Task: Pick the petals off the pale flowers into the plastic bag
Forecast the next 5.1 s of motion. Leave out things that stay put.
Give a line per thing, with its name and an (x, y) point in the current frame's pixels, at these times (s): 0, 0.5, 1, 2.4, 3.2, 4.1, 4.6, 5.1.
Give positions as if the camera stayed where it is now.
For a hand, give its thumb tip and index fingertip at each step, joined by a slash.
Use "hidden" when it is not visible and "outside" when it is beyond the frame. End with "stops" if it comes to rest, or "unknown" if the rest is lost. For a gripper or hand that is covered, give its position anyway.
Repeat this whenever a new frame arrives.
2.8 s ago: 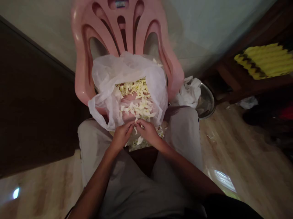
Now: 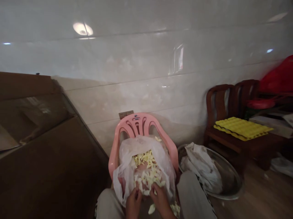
left hand: (142, 188)/(142, 190) (146, 190)/(147, 193) (148, 191)/(147, 193) (146, 194)/(149, 191) (148, 193)/(150, 191) unknown
right hand: (151, 189)/(151, 193) (157, 181)/(157, 185) (158, 182)/(157, 185) (147, 193)/(148, 198) (147, 190)/(148, 190) (146, 190)/(149, 195) stops

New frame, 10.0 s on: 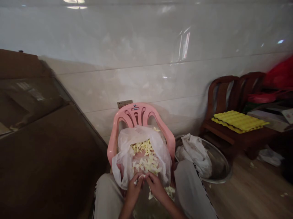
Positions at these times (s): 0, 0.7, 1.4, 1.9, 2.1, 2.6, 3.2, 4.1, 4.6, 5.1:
left hand: (143, 174)/(145, 177) (143, 175)/(145, 178) (143, 175)/(145, 178) (144, 176)/(146, 178) (144, 176)/(146, 179) (143, 176)/(143, 184) (143, 175)/(139, 178) (142, 173)/(142, 174) (143, 174)/(143, 178) (144, 176)/(144, 180)
right hand: (145, 175)/(145, 181) (145, 175)/(145, 182) (145, 178)/(143, 181) (146, 178)/(144, 181) (146, 177)/(144, 180) (145, 178)/(144, 183) (144, 175)/(144, 181) (144, 176)/(140, 175) (145, 175)/(142, 178) (144, 175)/(145, 180)

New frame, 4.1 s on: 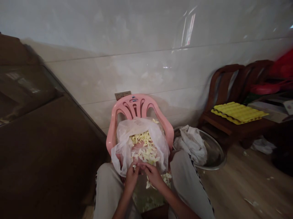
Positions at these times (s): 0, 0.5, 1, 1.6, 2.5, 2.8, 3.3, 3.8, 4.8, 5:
pale flower: (136, 167) (137, 168) (139, 168) (140, 169) (142, 166) (143, 166) (144, 168) stops
left hand: (140, 163)/(140, 164) (141, 164)/(141, 167) (143, 165)/(142, 168) (143, 166)/(143, 169) (141, 165)/(144, 167) (142, 167)/(145, 166) (143, 167)/(146, 165) (144, 167)/(146, 166) (143, 167)/(144, 173) (144, 167)/(145, 172)
right hand: (142, 165)/(138, 164) (143, 164)/(140, 166) (142, 165)/(143, 169) (143, 165)/(143, 169) (144, 167)/(142, 168) (144, 167)/(143, 166) (144, 166)/(143, 167) (144, 166)/(143, 167) (144, 165)/(144, 171) (144, 165)/(144, 170)

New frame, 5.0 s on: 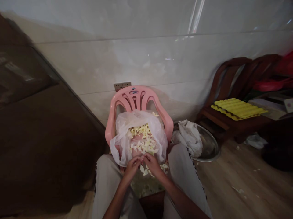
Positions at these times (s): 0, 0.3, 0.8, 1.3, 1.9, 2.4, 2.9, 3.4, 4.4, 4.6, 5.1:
left hand: (142, 158)/(143, 163) (142, 158)/(144, 161) (142, 157)/(144, 159) (142, 158)/(144, 159) (142, 158)/(144, 159) (141, 161)/(143, 161) (140, 160)/(142, 160) (128, 154)/(128, 154) (148, 163)/(147, 171) (148, 164)/(147, 170) (144, 160)/(144, 165)
right hand: (142, 156)/(142, 160) (143, 157)/(143, 159) (143, 157)/(142, 161) (143, 158)/(141, 160) (143, 157)/(142, 161) (144, 160)/(142, 162) (147, 157)/(145, 158) (154, 150)/(153, 151) (146, 153)/(146, 158) (145, 154)/(145, 159) (144, 156)/(143, 160)

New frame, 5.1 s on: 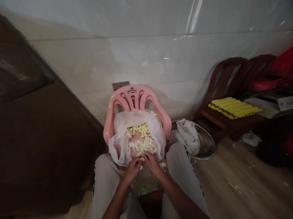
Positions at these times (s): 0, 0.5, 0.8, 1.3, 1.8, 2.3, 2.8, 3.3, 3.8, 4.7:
left hand: (143, 159)/(143, 164) (138, 157)/(140, 157) (138, 157)/(140, 157) (140, 159)/(142, 159) stops
right hand: (143, 155)/(142, 159) (141, 158)/(137, 156) (141, 159)/(139, 160) (143, 159)/(142, 161) (142, 162)/(143, 163) (145, 160)/(143, 162) (145, 160)/(143, 160) (140, 161)/(140, 162) (142, 160)/(141, 162) (142, 163)/(141, 163)

